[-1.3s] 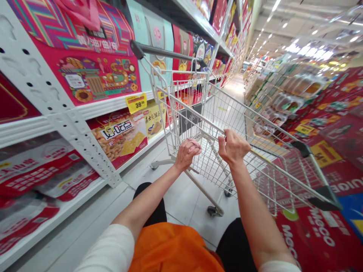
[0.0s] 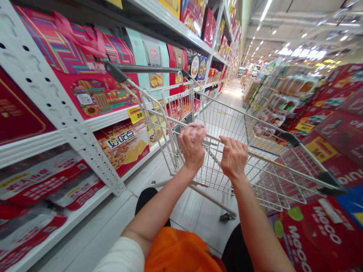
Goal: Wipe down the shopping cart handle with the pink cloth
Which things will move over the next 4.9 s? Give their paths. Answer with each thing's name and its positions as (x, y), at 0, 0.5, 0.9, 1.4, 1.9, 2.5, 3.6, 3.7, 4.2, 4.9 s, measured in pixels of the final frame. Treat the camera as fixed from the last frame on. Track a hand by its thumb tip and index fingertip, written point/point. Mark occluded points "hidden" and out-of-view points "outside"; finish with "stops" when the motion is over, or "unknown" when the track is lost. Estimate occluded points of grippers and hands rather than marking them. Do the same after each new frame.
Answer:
pink cloth: (195, 131) (190, 134) (188, 144) (191, 151) (192, 162) (175, 137) (181, 174) (173, 158) (165, 139) (162, 144)
metal shopping cart: (224, 144) (223, 145) (223, 145) (222, 143) (220, 149) (214, 145) (214, 146) (213, 144) (211, 146) (213, 148)
left hand: (199, 136)/(203, 127) (190, 138)/(196, 132) (192, 150)/(197, 148) (194, 157)/(200, 154) (195, 167)/(201, 163) (180, 148)/(183, 142) (184, 172)/(187, 170) (178, 163)/(181, 160) (171, 147)/(174, 142) (167, 146)/(169, 143)
right hand: (225, 147)/(218, 138) (228, 147)/(220, 137) (214, 137)/(207, 128) (213, 138)/(207, 129) (212, 144)/(205, 132) (204, 149)/(199, 132) (196, 161)/(191, 147) (195, 160)/(189, 145) (189, 151)/(185, 135) (191, 141)/(196, 134)

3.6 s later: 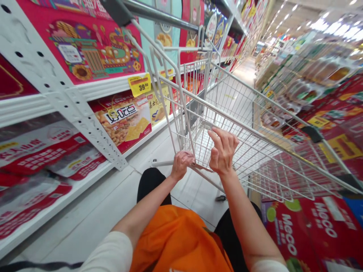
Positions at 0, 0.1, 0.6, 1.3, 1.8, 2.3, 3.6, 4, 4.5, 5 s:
pink cloth: (187, 157) (180, 141) (174, 118) (171, 123) (178, 150) (186, 162) (172, 94) (178, 100) (187, 87) (124, 55)
metal shopping cart: (238, 132) (239, 130) (239, 133) (238, 135) (242, 138) (244, 139) (254, 140) (258, 135) (255, 137) (261, 139)
left hand: (190, 156)/(194, 154) (185, 146)/(188, 143) (180, 128)/(184, 122) (176, 127)/(179, 123) (184, 150)/(187, 150) (190, 167)/(194, 163) (182, 104)/(189, 96) (183, 110)/(190, 101) (185, 93)/(199, 81) (156, 85)/(167, 66)
right hand: (213, 148)/(207, 130) (213, 147)/(206, 128) (210, 136)/(204, 115) (212, 124)/(216, 115) (222, 129)/(224, 119) (225, 132)/(226, 119) (222, 128)/(216, 117) (220, 130)/(218, 118) (225, 133)/(224, 122) (226, 134)/(226, 121)

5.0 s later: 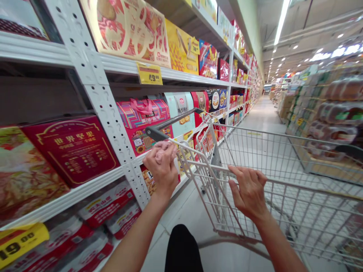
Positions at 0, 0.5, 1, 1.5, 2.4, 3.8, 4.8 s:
pink cloth: (163, 149) (168, 156) (185, 163) (179, 164) (210, 171) (249, 129) (230, 109)
metal shopping cart: (264, 181) (261, 180) (265, 182) (273, 181) (290, 177) (281, 162) (268, 157)
left hand: (177, 156)/(181, 147) (179, 164)/(183, 154) (193, 168)/(193, 161) (181, 164)/(180, 161) (204, 165)/(209, 166) (254, 122)/(254, 140) (233, 102)/(229, 116)
right hand: (232, 180)/(228, 169) (233, 181)/(231, 170) (238, 182)/(236, 172) (241, 182)/(239, 171) (268, 179)/(262, 172) (314, 164)/(297, 154) (314, 119)/(298, 137)

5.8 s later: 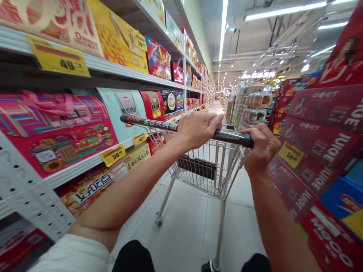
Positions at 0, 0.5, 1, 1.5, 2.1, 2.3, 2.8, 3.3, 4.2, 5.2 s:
pink cloth: (218, 122) (157, 117) (191, 121) (164, 131) (161, 120) (189, 120) (248, 128) (226, 128) (177, 128) (156, 142)
metal shopping cart: (201, 160) (199, 158) (195, 161) (195, 161) (194, 162) (196, 160) (205, 159) (200, 159) (197, 160) (199, 163)
left hand: (222, 117)/(214, 130) (158, 109)/(158, 121) (197, 120)/(193, 126) (166, 133)/(167, 131) (162, 111)/(162, 125) (191, 112)/(186, 126) (249, 141)/(250, 131) unknown
right hand: (255, 130)/(241, 138) (267, 131)/(254, 137) (237, 125)/(240, 139) (248, 131)/(255, 142) (244, 131)/(249, 141) (246, 129)/(247, 138) (297, 134)/(264, 114) (285, 140)/(261, 134) (217, 127)/(218, 136) (240, 127)/(233, 135)

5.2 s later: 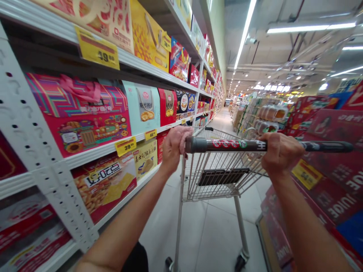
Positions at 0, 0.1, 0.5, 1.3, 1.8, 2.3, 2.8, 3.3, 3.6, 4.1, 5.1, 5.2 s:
pink cloth: (184, 139) (186, 141) (193, 141) (214, 148) (222, 149) (218, 155) (234, 164) (288, 169) (246, 171) (292, 169) (280, 178) (283, 178)
metal shopping cart: (218, 166) (220, 166) (218, 161) (213, 163) (211, 162) (213, 163) (218, 167) (216, 167) (215, 166) (214, 165) (240, 168) (241, 166)
left hand: (179, 131)/(189, 133) (179, 138)/(190, 134) (192, 148)/(197, 141) (221, 148)/(226, 151) (229, 155)/(228, 153) (226, 154)/(221, 159) (244, 168)/(236, 168) (304, 181)/(280, 168) (258, 179)/(246, 169) (297, 182)/(298, 162) (272, 185)/(286, 176) (281, 187)/(298, 180)
right hand: (272, 137)/(258, 143) (275, 137)/(260, 144) (287, 141)/(272, 147) (297, 153)/(272, 170) (323, 159)/(297, 170) (335, 160)/(309, 171) outside/(347, 170) (358, 147)/(361, 175) (356, 148)/(358, 175) (356, 148)/(356, 175) (361, 139)/(344, 161) outside/(343, 160)

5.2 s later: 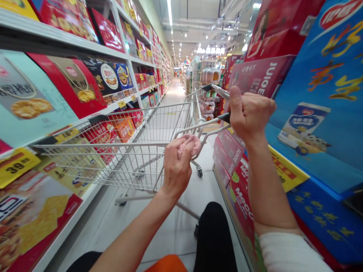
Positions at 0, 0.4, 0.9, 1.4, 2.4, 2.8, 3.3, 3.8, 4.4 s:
pink cloth: (192, 145) (215, 139) (196, 145) (195, 155) (171, 185) (174, 176) (189, 176) (181, 191) (169, 199)
metal shopping cart: (150, 150) (143, 156) (137, 157) (136, 159) (137, 160) (134, 160) (137, 161) (136, 164) (132, 164)
left hand: (193, 153)/(201, 142) (213, 149)/(224, 142) (194, 159)/(202, 154) (189, 166)/(195, 163) (175, 187)/(176, 186) (177, 181)/(178, 180) (186, 183)/(189, 181) (182, 193)/(184, 190) (173, 199)/(175, 197)
right hand: (234, 90)/(227, 114) (250, 93)/(226, 118) (247, 101)/(227, 117) (243, 104)/(229, 117) (232, 112)/(232, 126) (235, 115)/(234, 123) (200, 163)/(209, 152) (194, 156)/(190, 164) (193, 156)/(191, 164)

